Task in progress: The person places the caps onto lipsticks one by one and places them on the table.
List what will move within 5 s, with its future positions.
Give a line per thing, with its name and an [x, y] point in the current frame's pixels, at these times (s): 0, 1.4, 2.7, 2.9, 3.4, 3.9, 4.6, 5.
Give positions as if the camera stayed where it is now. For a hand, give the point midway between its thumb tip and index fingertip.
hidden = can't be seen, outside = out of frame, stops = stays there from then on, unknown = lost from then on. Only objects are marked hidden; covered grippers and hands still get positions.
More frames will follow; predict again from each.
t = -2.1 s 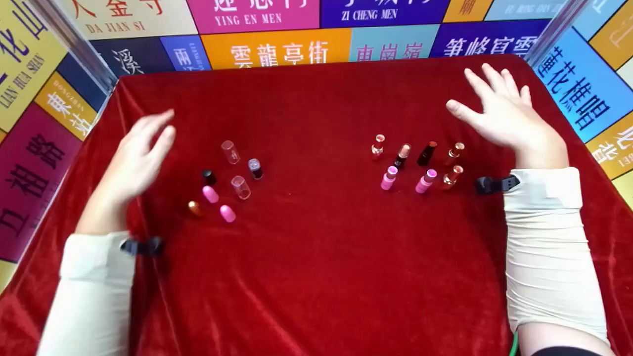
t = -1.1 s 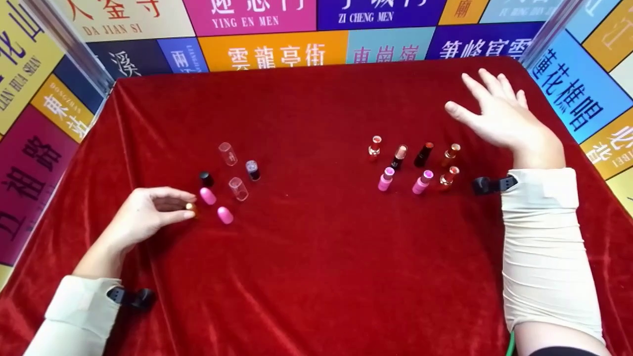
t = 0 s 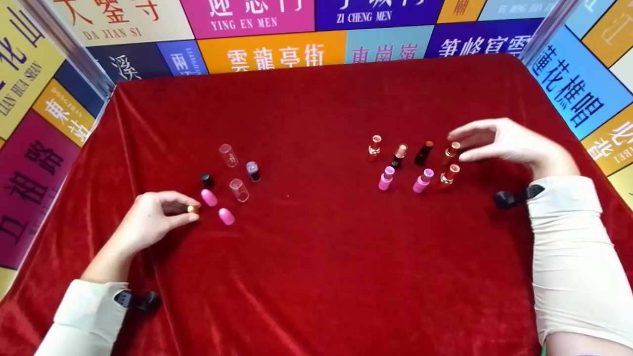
gold lipstick cap: [193, 211] [201, 141] [265, 101] [264, 101] [271, 102] [278, 103] [289, 108] [300, 116]
gold lipstick: [451, 152] [451, 152] [453, 146] [458, 135] [433, 99] [365, 103] [342, 128] [338, 132]
left hand: [208, 207] [214, 132] [272, 90] [272, 90] [278, 92] [285, 94] [297, 99] [309, 107]
right hand: [459, 144] [450, 156] [452, 149] [455, 138] [435, 106] [371, 110] [349, 132] [345, 137]

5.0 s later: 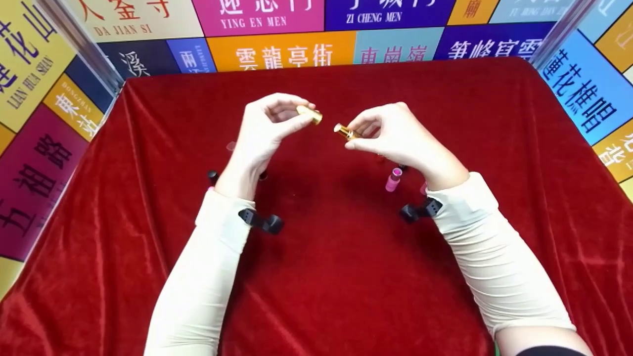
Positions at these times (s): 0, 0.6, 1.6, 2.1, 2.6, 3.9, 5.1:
gold lipstick cap: [310, 115] [322, 123] [331, 128] [331, 128] [332, 129] [224, 94] [208, 116]
gold lipstick: [346, 133] [342, 135] [343, 136] [343, 136] [344, 136] [243, 104] [216, 127]
left hand: [318, 106] [330, 114] [339, 122] [339, 122] [341, 123] [231, 87] [218, 110]
right hand: [353, 137] [347, 138] [343, 137] [343, 136] [343, 136] [440, 101] [453, 184]

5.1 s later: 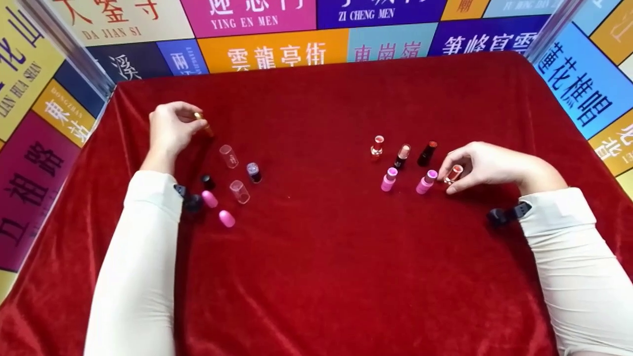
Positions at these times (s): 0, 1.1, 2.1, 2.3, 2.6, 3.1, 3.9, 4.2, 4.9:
clear lipstick cap: [229, 156] [229, 156] [231, 156] [224, 152] [213, 133] [247, 118] [258, 121] [258, 118] [260, 115]
red and gold lipstick: [452, 176] [452, 176] [452, 176] [452, 176] [452, 176] [452, 176] [459, 170] [460, 139] [382, 122]
left hand: [211, 113] [211, 122] [242, 148] [236, 141] [224, 119] [252, 100] [263, 103] [263, 99] [262, 97]
right hand: [449, 182] [449, 182] [450, 183] [450, 183] [449, 183] [449, 183] [457, 173] [457, 142] [391, 123]

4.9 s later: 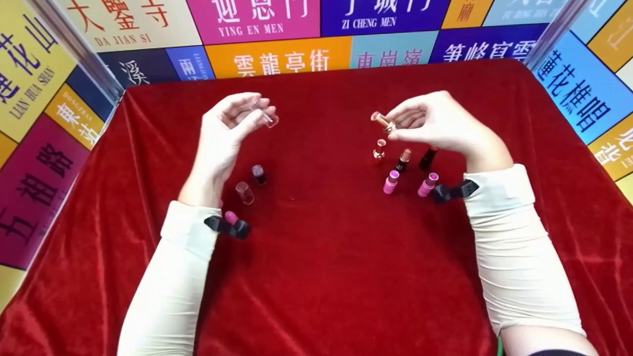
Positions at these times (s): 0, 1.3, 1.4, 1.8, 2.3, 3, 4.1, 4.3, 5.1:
clear lipstick cap: [267, 117] [300, 127] [306, 131] [315, 137] [320, 139] [327, 144] stops
red and gold lipstick: [385, 123] [347, 138] [346, 139] [343, 145] [340, 148] stops
left hand: [268, 101] [300, 114] [307, 120] [317, 127] [320, 128] [328, 134] stops
right hand: [393, 126] [358, 143] [357, 144] [354, 149] [350, 151] [344, 150] stops

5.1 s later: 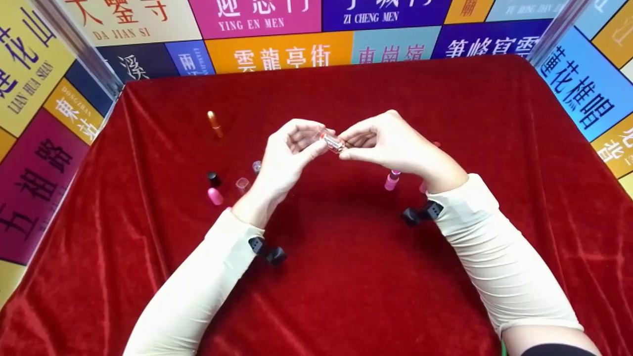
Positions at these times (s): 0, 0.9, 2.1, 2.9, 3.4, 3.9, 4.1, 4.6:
clear lipstick cap: [331, 141] [273, 105] [254, 111] stops
red and gold lipstick: [340, 147] [287, 116] [259, 121] [251, 120] [255, 125] stops
left hand: [333, 132] [272, 89] [261, 101] [252, 105] [256, 110] [251, 89] [258, 105] [271, 165]
right hand: [344, 147] [418, 82] [435, 153] [431, 156] stops

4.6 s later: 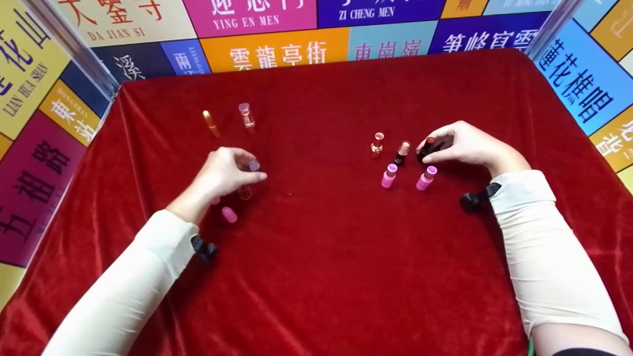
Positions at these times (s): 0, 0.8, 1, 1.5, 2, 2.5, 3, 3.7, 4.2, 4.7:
black lipstick cap with crystal top: [255, 168] [257, 164] [251, 145] [253, 121] [247, 115] [255, 113] [275, 121] [312, 140] [320, 141] [329, 151]
black lipstick with red tip: [425, 149] [425, 149] [425, 149] [425, 149] [429, 138] [415, 116] [374, 143] [349, 161] [348, 157] [352, 160]
left hand: [267, 164] [265, 159] [261, 142] [262, 115] [259, 108] [264, 105] [283, 115] [319, 133] [330, 137] [337, 144]
right hand: [428, 152] [428, 152] [428, 152] [428, 152] [431, 142] [419, 120] [380, 147] [357, 163] stops

